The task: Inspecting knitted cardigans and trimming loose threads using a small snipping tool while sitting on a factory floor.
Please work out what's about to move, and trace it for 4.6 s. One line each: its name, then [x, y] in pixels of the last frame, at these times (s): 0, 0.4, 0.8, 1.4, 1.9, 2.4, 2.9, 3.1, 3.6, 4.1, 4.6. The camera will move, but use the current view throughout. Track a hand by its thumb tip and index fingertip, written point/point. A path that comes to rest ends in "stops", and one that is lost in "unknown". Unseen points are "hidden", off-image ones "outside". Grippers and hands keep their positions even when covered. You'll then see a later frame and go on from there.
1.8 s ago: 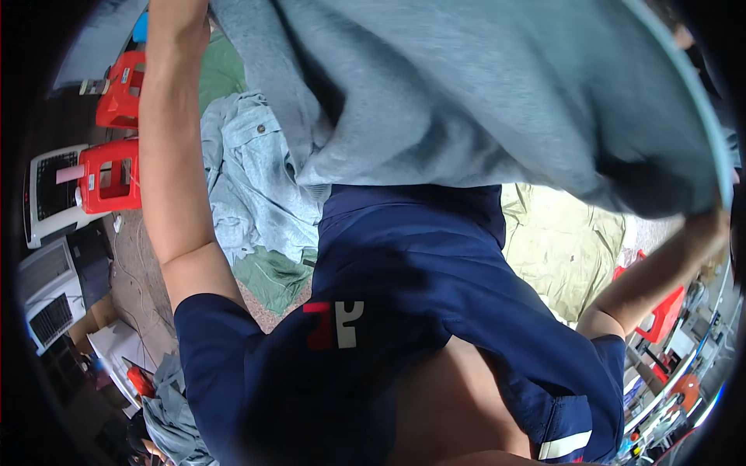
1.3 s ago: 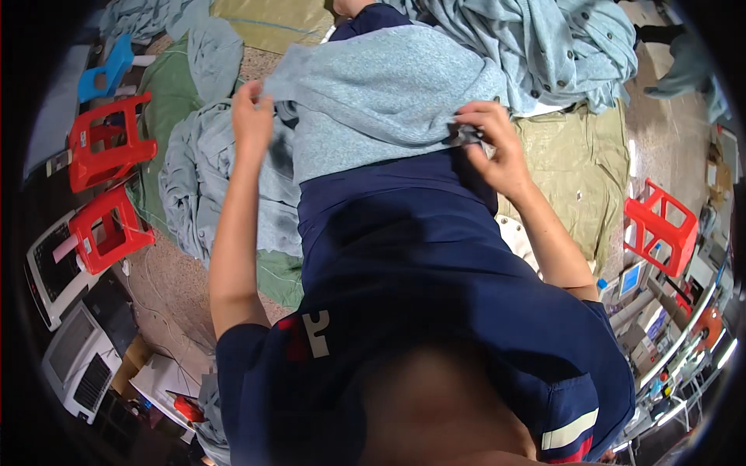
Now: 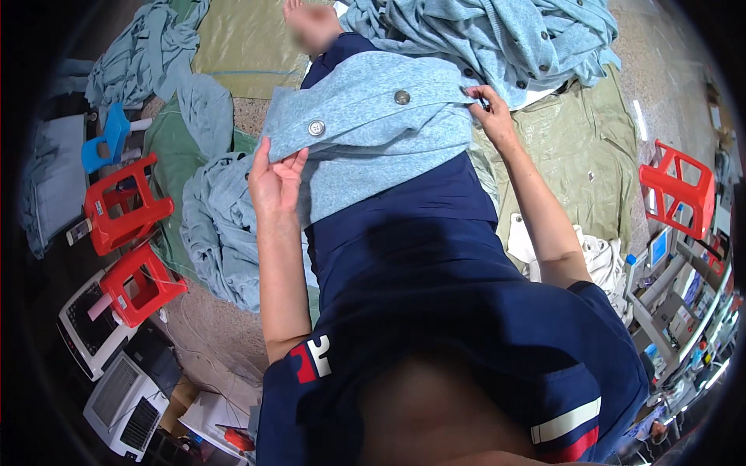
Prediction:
light blue buttoned cardigan: [373, 128] [373, 124] [356, 126] [374, 121] [376, 115] [370, 124] [392, 106] [389, 90] [322, 148] [347, 142] [364, 126]
small black thread snips: [481, 103] [477, 144] [486, 133] [496, 117] [557, 129] [555, 91] [671, 126] [690, 131] [609, 107] [449, 103] [478, 43]
left hand: [262, 139]/[277, 131] [231, 161]/[240, 153] [232, 160]/[239, 155] [227, 160]/[234, 156] [304, 146]/[310, 130] [320, 156]/[311, 147] [317, 145]/[308, 140] [287, 127]/[283, 123] [308, 214]/[299, 177] [316, 177]/[294, 175] [289, 170]/[288, 168]
right hand: [470, 108]/[468, 92] [475, 133]/[475, 125] [459, 129]/[472, 102] [481, 117]/[476, 108] [535, 124]/[541, 113] [513, 86]/[509, 64] [652, 106]/[646, 85] [673, 112]/[669, 92] [438, 204]/[412, 198] [424, 140]/[400, 124] [445, 59]/[433, 50]

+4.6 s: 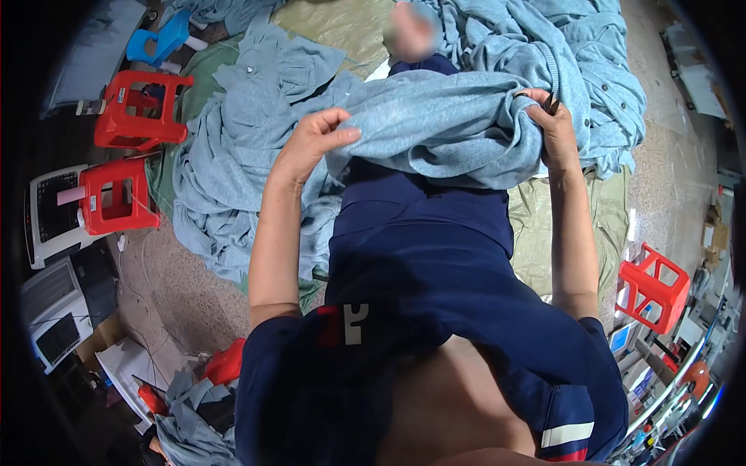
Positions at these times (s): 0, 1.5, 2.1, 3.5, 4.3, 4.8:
light blue buttoned cardigan: [443, 128] [420, 115] [424, 113] [424, 122] [413, 114] [417, 110]
small black thread snips: [550, 106] [443, 183] [449, 190] [430, 212] [448, 172] [456, 166]
left hand: [361, 135]/[358, 133] [416, 183]/[412, 172] [415, 160]/[417, 153] [409, 177]/[411, 164] [419, 178]/[405, 178] [425, 178]/[405, 174]
right hand: [521, 107]/[515, 97] [427, 182]/[432, 167] [437, 171]/[443, 166] [423, 186]/[422, 181] [433, 170]/[438, 162] [436, 166]/[442, 160]

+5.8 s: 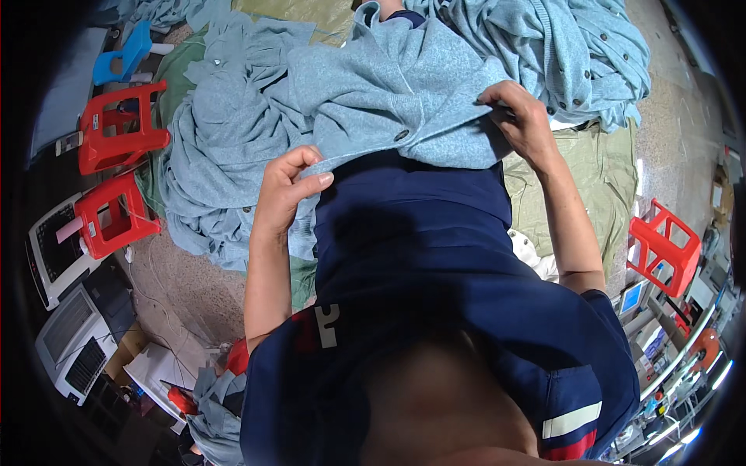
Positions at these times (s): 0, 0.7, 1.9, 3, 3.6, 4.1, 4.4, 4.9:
light blue buttoned cardigan: [402, 99] [387, 91] [399, 118] [391, 92] [406, 96] hidden hidden hidden
light blue buttoned cardigan: hidden hidden hidden hidden hidden [249, 119] [242, 154] [235, 160]
small black thread snips: [504, 114] [438, 187] [499, 147] [441, 150] hidden hidden hidden hidden
left hand: [328, 178]/[320, 176] [410, 174]/[399, 143] [330, 201]/[322, 196] [405, 168]/[389, 150] [345, 135]/[327, 120] [290, 144]/[277, 137] [256, 130]/[240, 126] [350, 140]/[348, 128]
right hand: [498, 118]/[486, 101] [415, 165]/[417, 151] [492, 151]/[482, 134] [416, 158]/[414, 140] [400, 38]/[389, 30] outside outside [345, 138]/[307, 102]

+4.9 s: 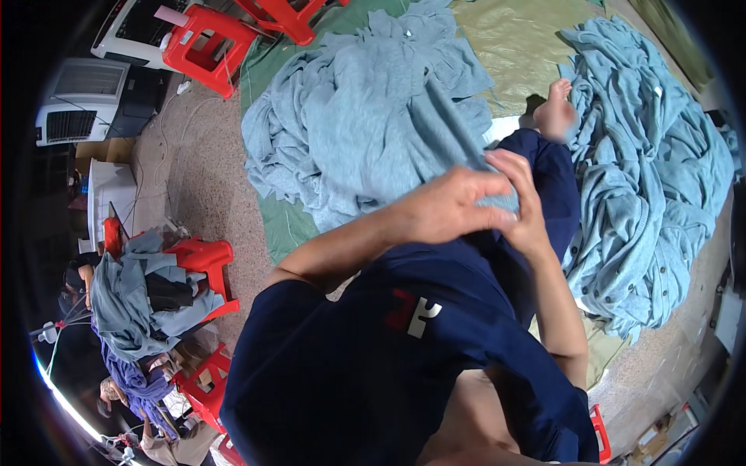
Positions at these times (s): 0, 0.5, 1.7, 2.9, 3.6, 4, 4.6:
light blue buttoned cardigan: [390, 134] [519, 230] [522, 182] [627, 285] [505, 214] [525, 223] [481, 185]
left hand: [507, 224]/[503, 211] [507, 400]/[544, 374] [464, 100]/[488, 80] outside [455, 202]/[493, 185] [529, 188]/[531, 194] [422, 137]/[427, 123]
right hand: [484, 209]/[489, 163] [648, 267]/[644, 247] [619, 220]/[622, 209] unknown

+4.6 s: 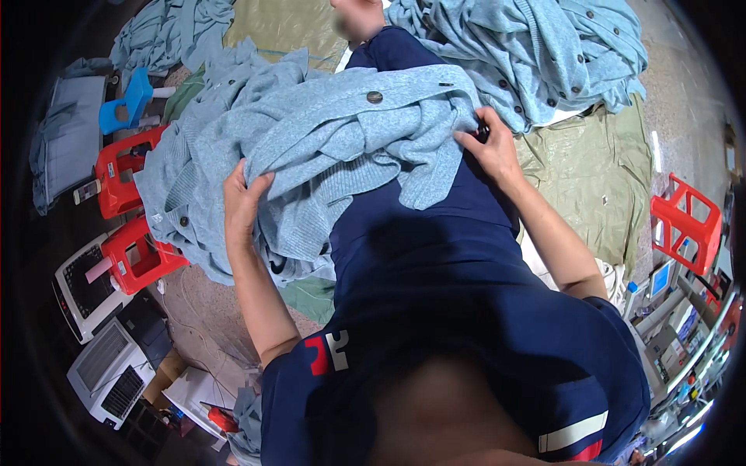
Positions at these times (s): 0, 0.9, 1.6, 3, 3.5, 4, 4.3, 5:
light blue buttoned cardigan: [356, 140] [372, 151] [383, 131] [376, 127] [389, 125] stops
small black thread snips: [483, 130] [520, 140] [506, 125] hidden [470, 152] [470, 159] [470, 159] [519, 124]
left hand: [271, 174]/[268, 158] [209, 160]/[216, 150] [415, 181]/[420, 186] [427, 140]/[429, 140] [446, 151]/[429, 147] [452, 156]/[437, 151] [454, 157]/[438, 152] [394, 156]/[388, 152]
right hand: [455, 134]/[471, 118] [504, 147]/[510, 120] [482, 124]/[488, 134] [518, 151]/[517, 141] [478, 159]/[486, 146] [478, 165]/[483, 152] [477, 165]/[483, 152] [506, 131]/[502, 134]

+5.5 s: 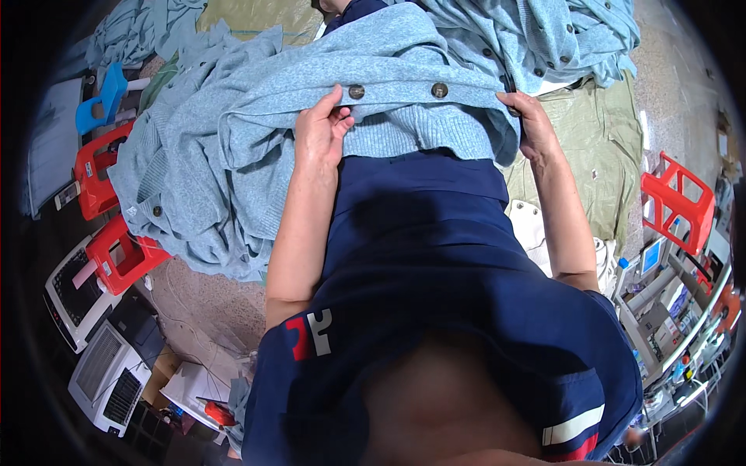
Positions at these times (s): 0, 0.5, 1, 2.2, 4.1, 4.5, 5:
light blue buttoned cardigan: [379, 93] [346, 92] [350, 96] [294, 108] [221, 176] [330, 115] [293, 131]
small black thread snips: [511, 93] [449, 109] hidden [377, 107] hidden outside [357, 186]
left hand: [337, 88]/[339, 92] [347, 92]/[356, 96] [338, 126]/[318, 113] [290, 114]/[287, 94] unknown
right hand: [501, 95]/[499, 100] [447, 109]/[444, 90] [496, 54]/[483, 28] [370, 129]/[338, 126] outside outside [348, 150]/[334, 144]

